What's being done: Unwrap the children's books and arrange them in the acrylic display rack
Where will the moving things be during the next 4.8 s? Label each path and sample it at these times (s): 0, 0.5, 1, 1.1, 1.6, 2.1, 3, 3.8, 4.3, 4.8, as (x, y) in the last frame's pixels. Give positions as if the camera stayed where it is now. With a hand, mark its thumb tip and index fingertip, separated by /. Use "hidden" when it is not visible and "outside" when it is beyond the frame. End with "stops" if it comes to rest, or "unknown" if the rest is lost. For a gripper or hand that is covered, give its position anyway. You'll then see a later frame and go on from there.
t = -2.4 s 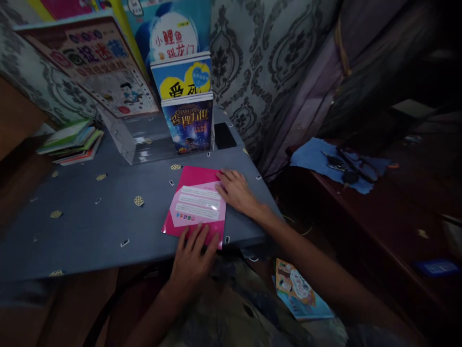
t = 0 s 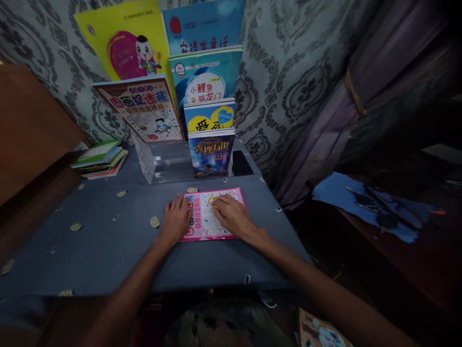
left hand: (190, 208)/(190, 200) (190, 208)/(189, 200) (190, 208)/(188, 197) (190, 209)/(188, 197) (204, 205)/(204, 195) (211, 205)/(211, 195) (246, 223)/(249, 215) (244, 236)/(253, 233) (186, 199)/(188, 191) (187, 200)/(189, 193)
right hand: (214, 207)/(209, 208) (193, 206)/(187, 198) (213, 207)/(211, 194) (219, 205)/(216, 193) (223, 203)/(220, 192) (225, 203)/(223, 191) (240, 194)/(234, 182) (237, 197)/(233, 186) (229, 202)/(224, 195) (178, 245)/(171, 242)

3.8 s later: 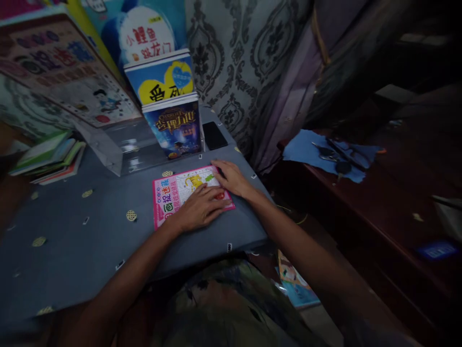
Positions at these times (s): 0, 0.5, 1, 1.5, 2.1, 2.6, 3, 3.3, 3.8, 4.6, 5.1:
pink picture book: (191, 196) (193, 195) (189, 197) (189, 195) (189, 196) (190, 194) (190, 196) (185, 204) (183, 205) (168, 202) (169, 205)
left hand: (221, 210)/(230, 204) (160, 186)/(162, 176) (162, 187)/(164, 178) (156, 183)/(163, 178) (148, 178)/(158, 181) (182, 221)/(179, 208) (169, 217)/(175, 206) (161, 197)/(166, 192) (195, 182)/(197, 172) (195, 227)/(191, 231) (198, 194)/(193, 195)
right hand: (213, 173)/(207, 162) (205, 179)/(200, 173) (157, 235)/(150, 233) (157, 216)/(149, 213) (155, 190)/(151, 188) (160, 183)/(157, 178) (197, 179)/(195, 174) (204, 194)/(198, 190) (201, 170)/(193, 163) (199, 171)/(190, 169) (203, 169)/(194, 167)

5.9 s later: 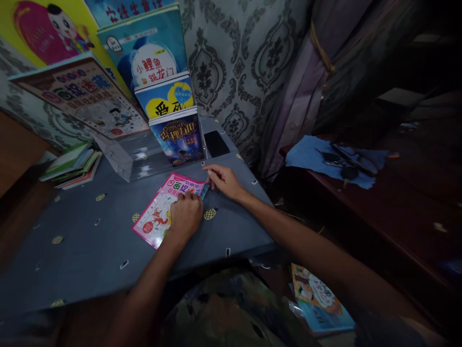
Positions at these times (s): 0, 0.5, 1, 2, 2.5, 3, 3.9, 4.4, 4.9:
pink picture book: (171, 209) (171, 210) (168, 210) (167, 211) (171, 211) (171, 213) (170, 212) (169, 207) (163, 203)
left hand: (198, 198)/(195, 200) (168, 234)/(169, 222) (182, 246)/(182, 233) (174, 241)/(181, 234) (163, 192)/(162, 183) (161, 191)/(162, 182) (147, 188)/(148, 187) (153, 187)/(155, 188) (137, 183)/(145, 177)
right hand: (206, 172)/(199, 172) (199, 183)/(193, 184) (194, 188)/(186, 188) (185, 241)/(176, 213) (178, 209)/(180, 185) (179, 223)/(181, 188) (185, 246)/(183, 202) (183, 219)/(181, 195) (177, 191)/(177, 185)

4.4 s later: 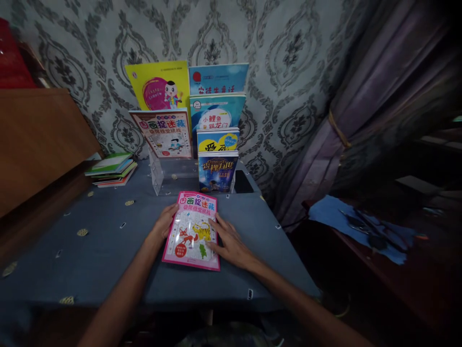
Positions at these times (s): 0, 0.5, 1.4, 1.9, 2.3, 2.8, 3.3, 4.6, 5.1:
pink picture book: (193, 228) (195, 223) (190, 227) (189, 223) (189, 220) (189, 215) (186, 217) hidden (186, 214)
left hand: (184, 205)/(183, 206) (176, 198)/(180, 194) (166, 210)/(174, 208) (166, 208)/(172, 206) (163, 213)/(168, 212) (167, 221)/(171, 210) (163, 221)/(167, 211) unknown
right hand: (207, 245)/(206, 220) (212, 215)/(212, 209) (212, 219)/(210, 229) (210, 225)/(209, 226) (217, 221)/(216, 219) (215, 219)/(209, 211) (211, 223)/(205, 222) unknown

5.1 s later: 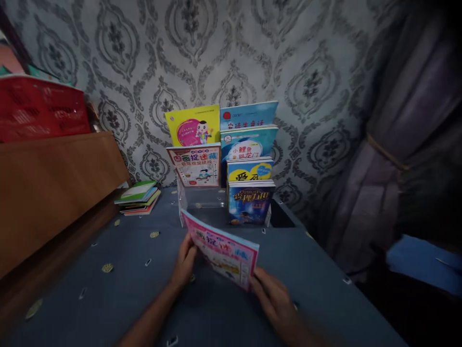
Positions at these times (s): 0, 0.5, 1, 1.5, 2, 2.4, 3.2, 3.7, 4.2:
pink picture book: (220, 256) (218, 255) (209, 245) (198, 218) (189, 162) (189, 151) (196, 159) (195, 165) (196, 165)
left hand: (197, 244)/(200, 235) (198, 245)/(200, 237) (190, 238)/(191, 227) (182, 219)/(182, 216) (171, 169)/(170, 166) (173, 162)/(174, 157) unknown
right hand: (249, 278)/(237, 270) (248, 277)/(236, 267) (233, 257)/(226, 259) (225, 226)/(218, 227) (215, 165)/(212, 168) (214, 156)/(211, 159) (216, 154)/(210, 149) (217, 154)/(210, 137) (219, 155)/(213, 144)

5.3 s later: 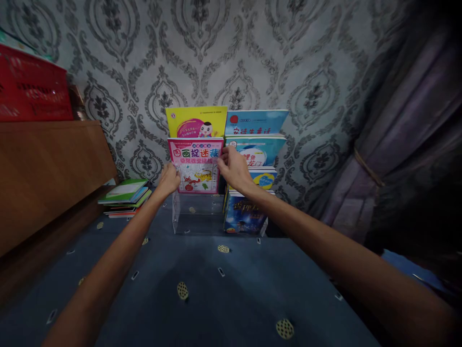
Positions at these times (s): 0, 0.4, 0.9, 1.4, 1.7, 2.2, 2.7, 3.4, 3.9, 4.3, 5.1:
left hand: (177, 172)/(178, 169) (178, 173)/(178, 169) (176, 171)/(176, 166) (175, 170)/(177, 166) (173, 169)/(175, 166) (174, 169)/(175, 168) (174, 171)/(176, 168) (174, 172)/(175, 168) (171, 181)/(172, 175) (144, 206)/(146, 200) (124, 205)/(128, 200)
right hand: (218, 159)/(216, 154) (220, 165)/(215, 152) (212, 179)/(204, 171) (213, 179)/(207, 168) (214, 181)/(211, 168) (212, 180)/(213, 165) (210, 183)/(214, 165) (211, 185)/(215, 165) (211, 196)/(211, 176) (195, 263)/(188, 252) (195, 266)/(188, 265)

